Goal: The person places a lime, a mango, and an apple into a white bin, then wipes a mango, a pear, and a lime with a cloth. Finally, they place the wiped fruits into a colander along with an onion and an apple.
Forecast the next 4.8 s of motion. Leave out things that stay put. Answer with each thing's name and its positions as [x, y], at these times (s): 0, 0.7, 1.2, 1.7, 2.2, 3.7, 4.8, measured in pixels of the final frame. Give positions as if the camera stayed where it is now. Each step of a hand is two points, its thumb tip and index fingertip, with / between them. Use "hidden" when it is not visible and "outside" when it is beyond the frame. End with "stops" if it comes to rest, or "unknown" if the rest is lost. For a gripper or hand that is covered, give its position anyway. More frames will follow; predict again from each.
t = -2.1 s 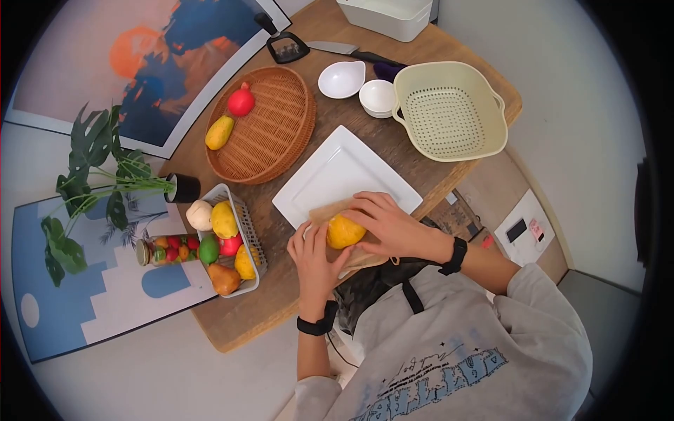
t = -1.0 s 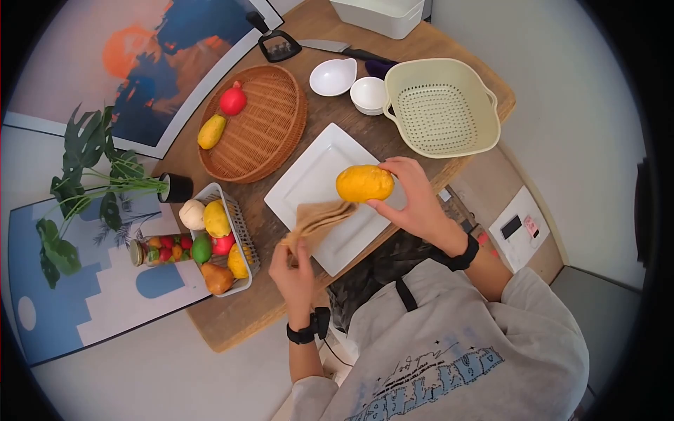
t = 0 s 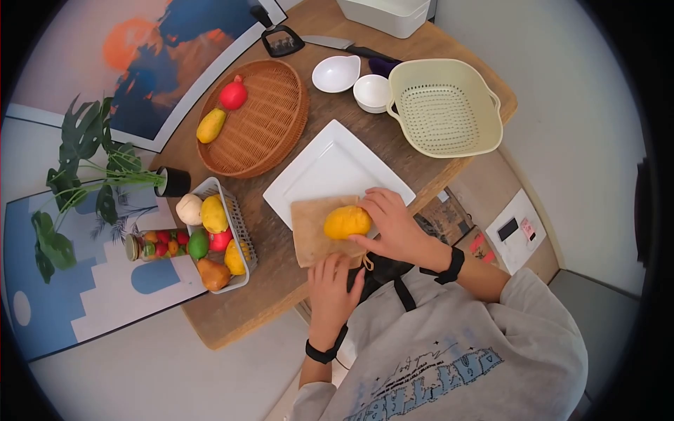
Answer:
yellow mango: [348, 223] [335, 221] [337, 215] [335, 231] [334, 218] [334, 224] [344, 214]
right hand: [355, 238]/[358, 204] [349, 237]/[336, 213] [347, 228]/[342, 196] [347, 243]/[336, 213] [346, 232]/[335, 205] [345, 240]/[334, 203] [357, 230]/[349, 194]

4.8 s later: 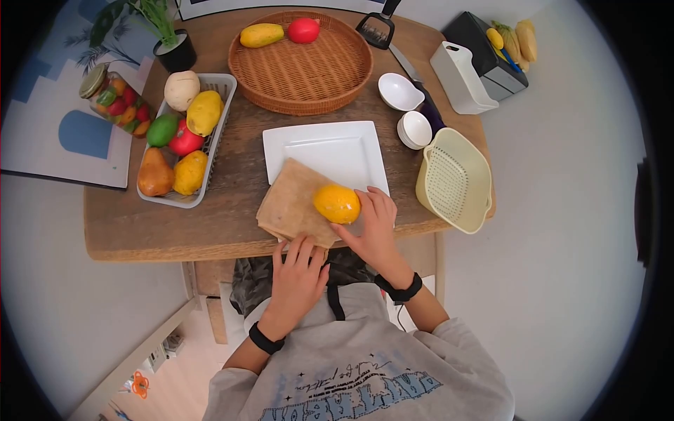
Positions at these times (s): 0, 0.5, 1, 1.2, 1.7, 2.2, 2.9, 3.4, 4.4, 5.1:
yellow mango: [337, 203] [325, 200] [345, 195] [334, 207] [330, 190] [329, 207] [331, 207] [336, 200] [334, 200] [327, 206]
right hand: [336, 224]/[356, 190] [330, 221]/[343, 185] [346, 218]/[362, 183] [338, 226]/[352, 191] [333, 212]/[349, 176] [333, 227]/[348, 190] [333, 228]/[348, 191] [335, 222]/[354, 186] [335, 224]/[353, 188] [331, 228]/[347, 192]

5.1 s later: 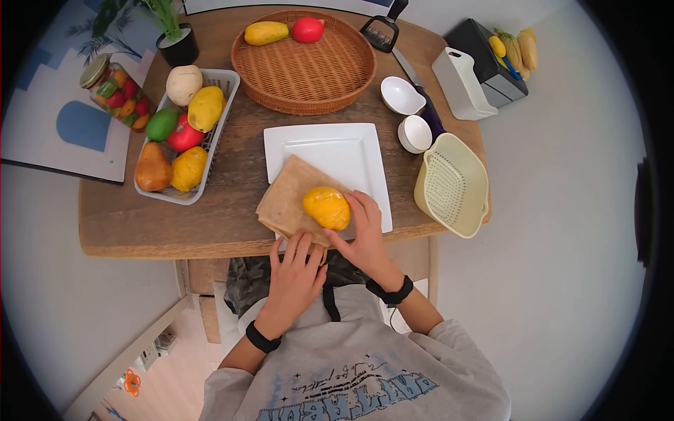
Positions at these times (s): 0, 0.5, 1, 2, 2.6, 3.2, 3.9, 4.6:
yellow mango: [326, 207] [323, 207] [324, 204] [341, 204] [341, 208] [339, 206] [337, 195] [336, 196]
right hand: [329, 230]/[347, 194] [327, 229]/[343, 194] [329, 227]/[344, 190] [341, 226]/[357, 191] [345, 229]/[357, 193] [343, 229]/[355, 194] [339, 217]/[355, 185] [355, 199]/[359, 183]

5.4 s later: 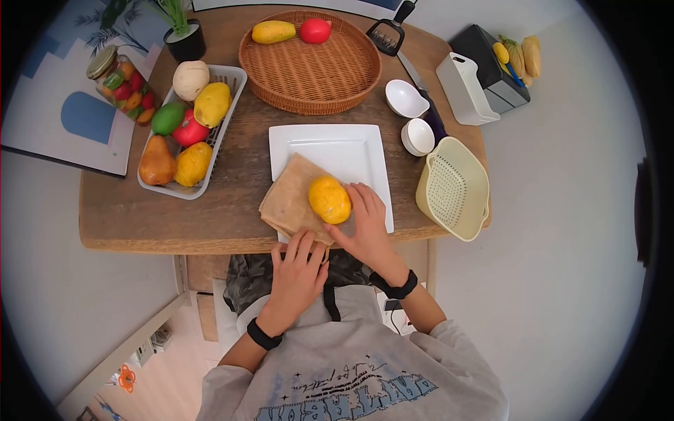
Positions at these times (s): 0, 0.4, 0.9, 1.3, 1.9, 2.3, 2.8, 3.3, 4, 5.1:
yellow mango: [330, 199] [330, 198] [319, 197] [323, 199] [327, 201] [316, 206] [328, 201] stops
left hand: [324, 266]/[321, 246] [325, 267]/[321, 246] [324, 266]/[322, 246] [324, 266]/[322, 246] [324, 266]/[321, 246] [324, 265]/[322, 243] [324, 265]/[321, 246] [324, 265]/[322, 246] [327, 261]/[324, 244] [324, 252]/[319, 244]
right hand: [331, 226]/[349, 186] [328, 222]/[343, 183] [319, 218]/[332, 178] [321, 221]/[333, 180] [325, 221]/[338, 183] [315, 227]/[326, 187] [325, 225]/[339, 187] [322, 223]/[337, 185] [324, 224]/[340, 187] [323, 228]/[345, 194]

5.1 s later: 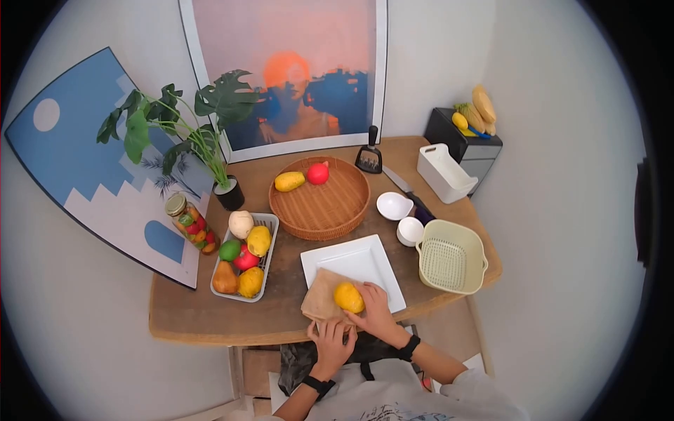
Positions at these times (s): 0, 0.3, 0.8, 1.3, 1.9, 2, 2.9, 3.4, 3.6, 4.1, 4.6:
yellow mango: [350, 297] [343, 294] [340, 293] [342, 294] [342, 299] [342, 297] [351, 214] [333, 165] stops
left hand: [351, 331]/[346, 325] [353, 332]/[346, 323] [350, 335]/[345, 325] [349, 333]/[344, 324] [349, 333]/[344, 324] [350, 332]/[344, 323] [350, 331]/[344, 321] [350, 332]/[344, 322] [350, 332]/[344, 321] [303, 320]/[292, 303] [239, 287]/[213, 271]
right hand: [347, 313]/[357, 286] [351, 312]/[358, 285] [353, 308]/[364, 283] [352, 305]/[358, 284] [347, 305]/[357, 282] [347, 307]/[356, 282] [344, 241]/[359, 203] [354, 288]/[360, 270] [368, 296]/[370, 290] [399, 296]/[393, 298] [391, 304]/[390, 303]

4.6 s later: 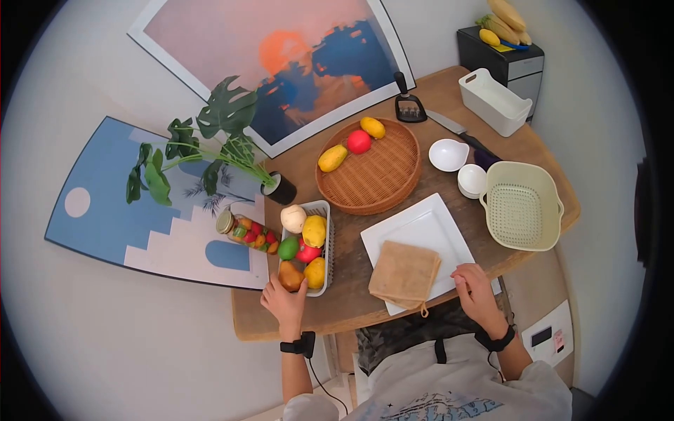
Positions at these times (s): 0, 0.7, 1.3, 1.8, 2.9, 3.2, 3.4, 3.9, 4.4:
brown pear: [290, 276] [333, 279] [420, 283] [410, 276] [418, 262] [406, 273] [406, 276] [402, 282] [402, 263]
left hand: [304, 282]/[275, 273] [347, 290]/[316, 274] [429, 299]/[407, 273] [415, 311]/[401, 295] [423, 314]/[406, 295] [428, 319]/[414, 297] stops
right hand: [458, 278]/[457, 277] [451, 283]/[451, 278] [417, 299]/[429, 264] [410, 290]/[414, 260] [420, 274]/[415, 246] [410, 287]/[406, 259] [413, 291]/[408, 263] [413, 298]/[399, 273] [412, 277]/[400, 254]

